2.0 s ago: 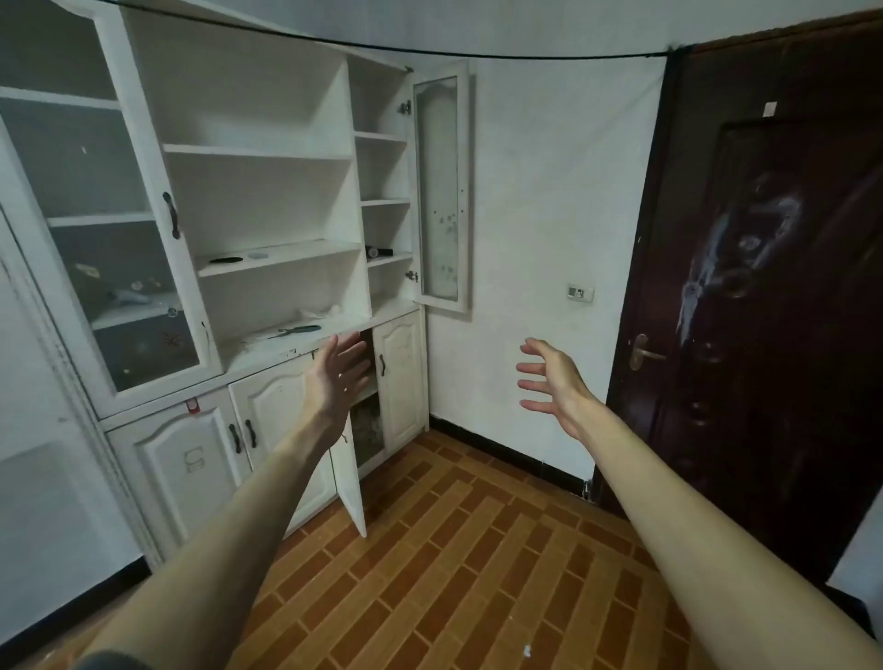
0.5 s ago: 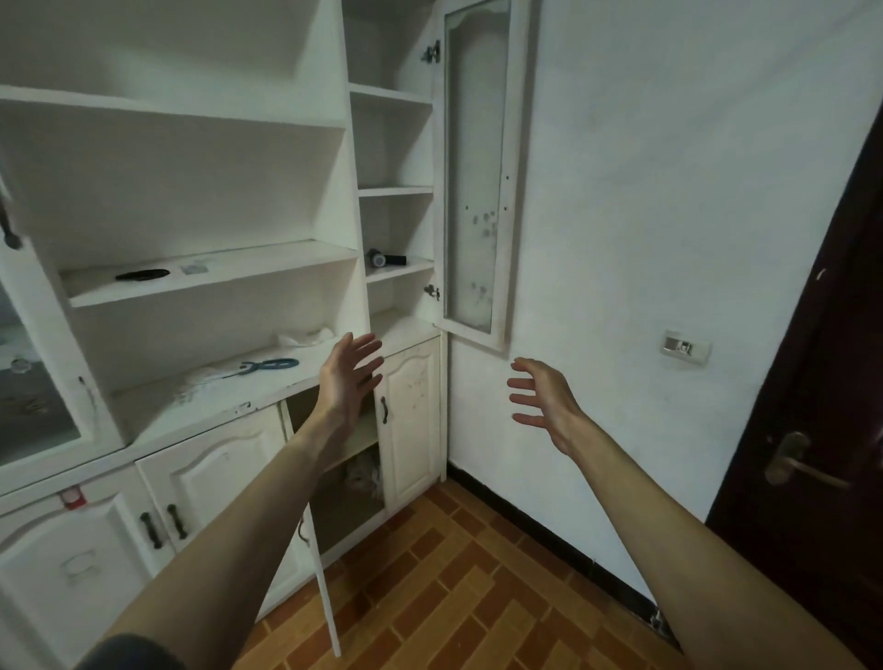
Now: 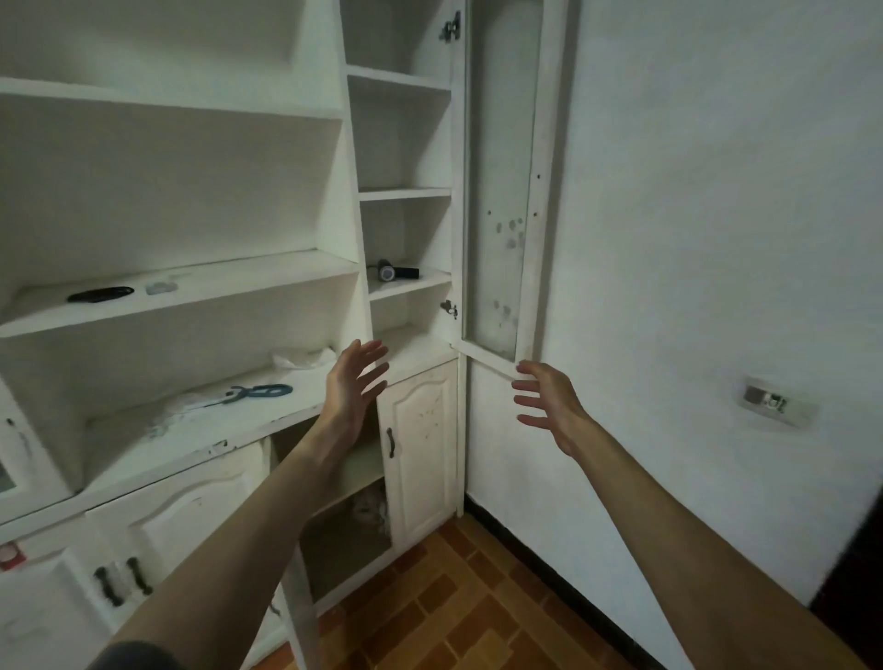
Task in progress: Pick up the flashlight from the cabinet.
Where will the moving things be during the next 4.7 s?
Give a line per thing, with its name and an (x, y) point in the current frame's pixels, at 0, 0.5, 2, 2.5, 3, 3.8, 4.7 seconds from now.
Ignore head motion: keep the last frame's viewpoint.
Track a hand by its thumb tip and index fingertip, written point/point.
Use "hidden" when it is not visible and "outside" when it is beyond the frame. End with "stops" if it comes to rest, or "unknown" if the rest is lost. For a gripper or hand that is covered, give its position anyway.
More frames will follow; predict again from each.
left hand: (359, 345)/(383, 345) (386, 315)/(400, 317) (384, 254)/(394, 253) (382, 249)/(388, 251) (383, 243)/(389, 245) (386, 260)/(395, 262) (419, 276)/(426, 280)
right hand: (522, 367)/(514, 372) (501, 321)/(496, 324) (422, 259)/(419, 264) (415, 253)/(413, 256) (414, 251)/(411, 253) (431, 265)/(426, 270) (471, 279)/(467, 285)

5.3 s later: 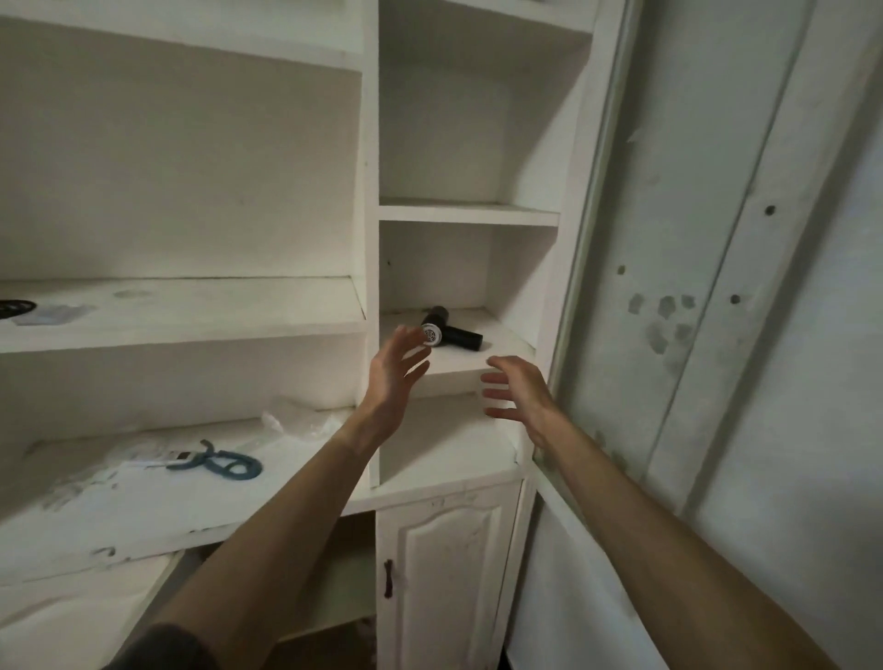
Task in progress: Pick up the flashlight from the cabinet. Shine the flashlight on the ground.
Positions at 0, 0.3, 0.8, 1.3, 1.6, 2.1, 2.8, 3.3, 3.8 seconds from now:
black pistol-grip flashlight with silver end cap: (443, 330) (443, 330) (435, 326) (433, 330) (435, 329) (448, 318) (136, 466) outside hidden
left hand: (403, 331)/(427, 332) (402, 316)/(421, 316) (413, 301)/(420, 302) (412, 303)/(415, 304) (408, 306)/(416, 305) (380, 306)/(400, 300) outside unknown
right hand: (491, 358)/(484, 363) (472, 334)/(468, 330) (453, 330)/(451, 316) (439, 333)/(445, 325) (449, 333)/(453, 326) (446, 331)/(457, 328) (69, 547)/(92, 537) unknown

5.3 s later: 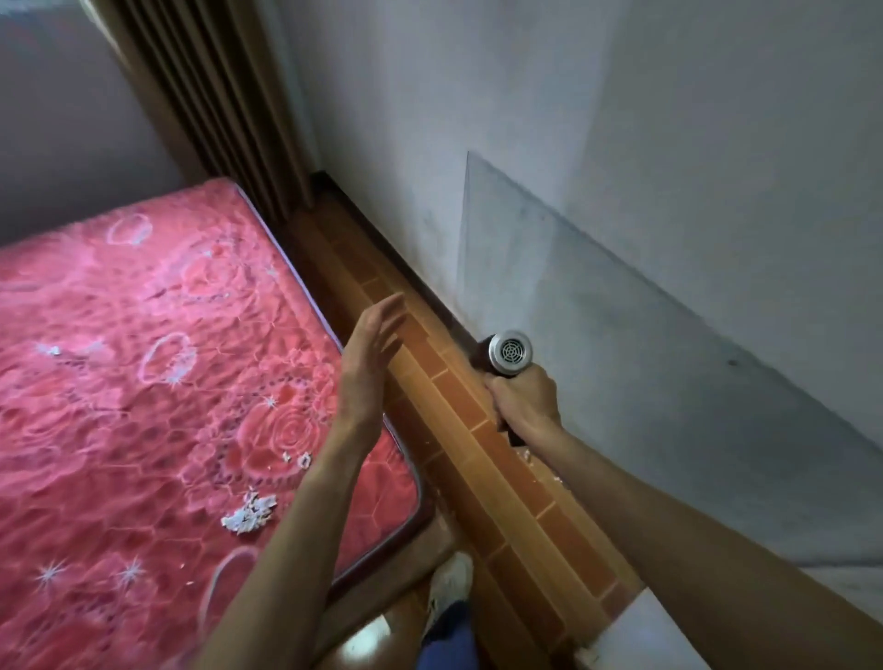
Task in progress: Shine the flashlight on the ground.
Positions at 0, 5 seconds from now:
black pistol-grip flashlight with silver end cap: (504, 358) (495, 481)
left hand: (371, 312)/(402, 292) (476, 417)/(479, 422)
right hand: (488, 381)/(491, 393) (495, 494)/(499, 496)

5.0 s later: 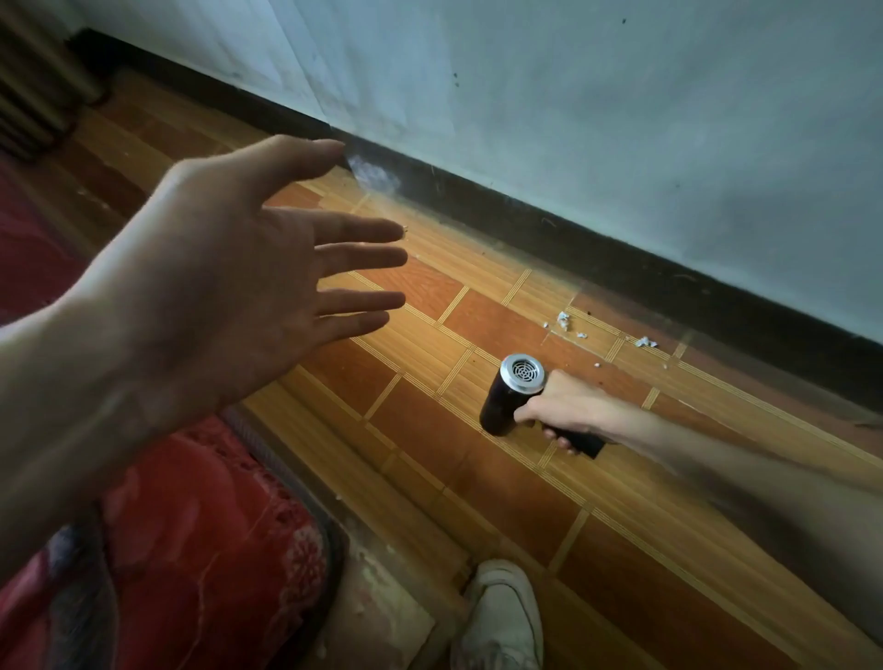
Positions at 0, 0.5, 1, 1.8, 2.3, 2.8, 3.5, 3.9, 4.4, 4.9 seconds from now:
black pistol-grip flashlight with silver end cap: (515, 392) (560, 348) (572, 291) (579, 294) (597, 307) (652, 319) (689, 314) (711, 326) (689, 319) (620, 328)
left hand: (314, 182)/(376, 233) (389, 160)/(436, 208) (530, 126)/(547, 219) (531, 181)/(552, 239) (531, 185)/(551, 241) (569, 194)/(579, 249) (566, 220)/(573, 271) (565, 221)/(571, 271) (561, 213)/(571, 268) (553, 211)/(562, 266)
right hand: (523, 421)/(534, 422) (558, 375)/(574, 382) (568, 319)/(582, 333) (578, 322)/(590, 334) (598, 341)/(617, 348) (655, 352)/(676, 358) (690, 348)/(715, 358) (713, 358)/(734, 367) (688, 354)/(709, 362) (626, 361)/(638, 367)

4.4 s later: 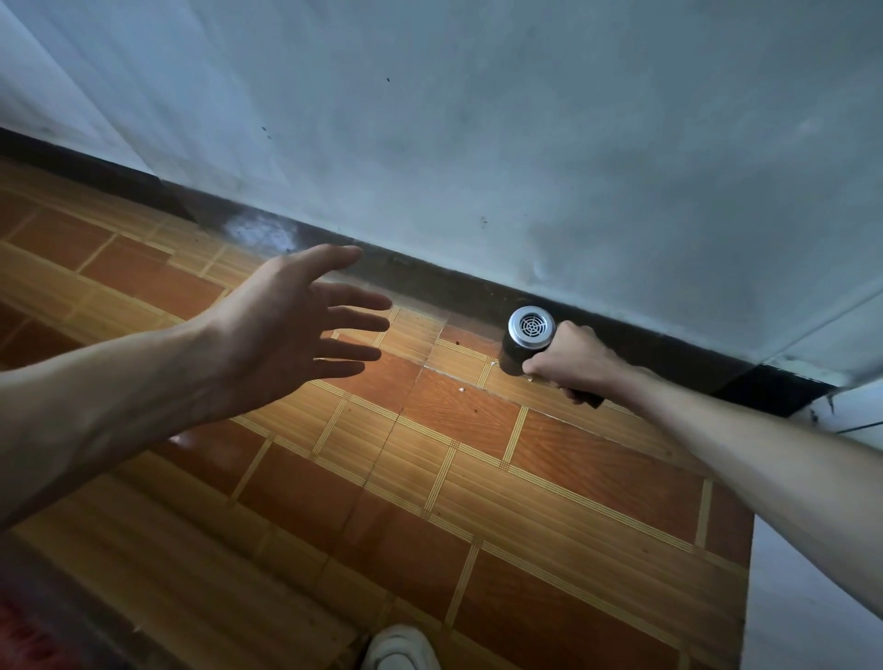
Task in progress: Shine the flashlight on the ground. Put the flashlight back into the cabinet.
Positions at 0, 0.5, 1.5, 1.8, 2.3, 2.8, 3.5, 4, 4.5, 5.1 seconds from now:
black pistol-grip flashlight with silver end cap: (528, 340) (471, 358) (554, 354) (597, 366) (692, 447) (706, 566) (772, 378) hidden hidden hidden
left hand: (358, 261)/(392, 311) (352, 260)/(384, 310) (407, 261)/(432, 312) (490, 271)/(506, 322) (524, 309)/(549, 362) (497, 365)/(535, 392) unknown
right hand: (533, 373)/(551, 378) (480, 389)/(494, 393) (567, 384)/(575, 382) (611, 397)/(618, 397) (710, 493)/(716, 483) (720, 616)/(733, 613) (676, 523)/(703, 514) unknown

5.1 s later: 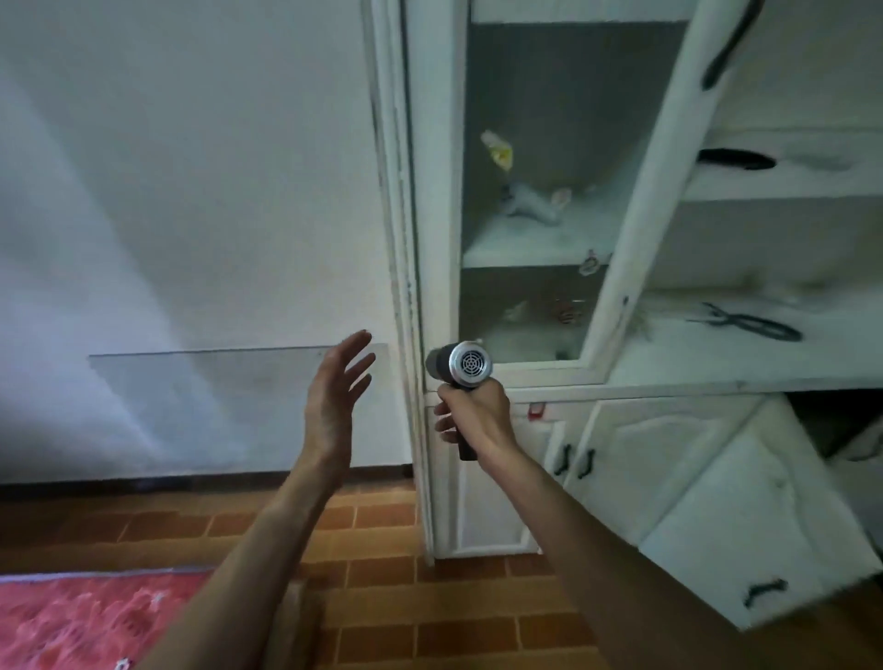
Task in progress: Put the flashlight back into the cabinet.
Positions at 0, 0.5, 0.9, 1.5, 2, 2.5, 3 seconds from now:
black pistol-grip flashlight with silver end cap: (462, 369) outside outside outside outside outside outside
left hand: (355, 346)/(383, 330) (853, 312)/(869, 296) outside outside outside outside outside
right hand: (456, 397)/(451, 401) outside outside outside outside outside outside

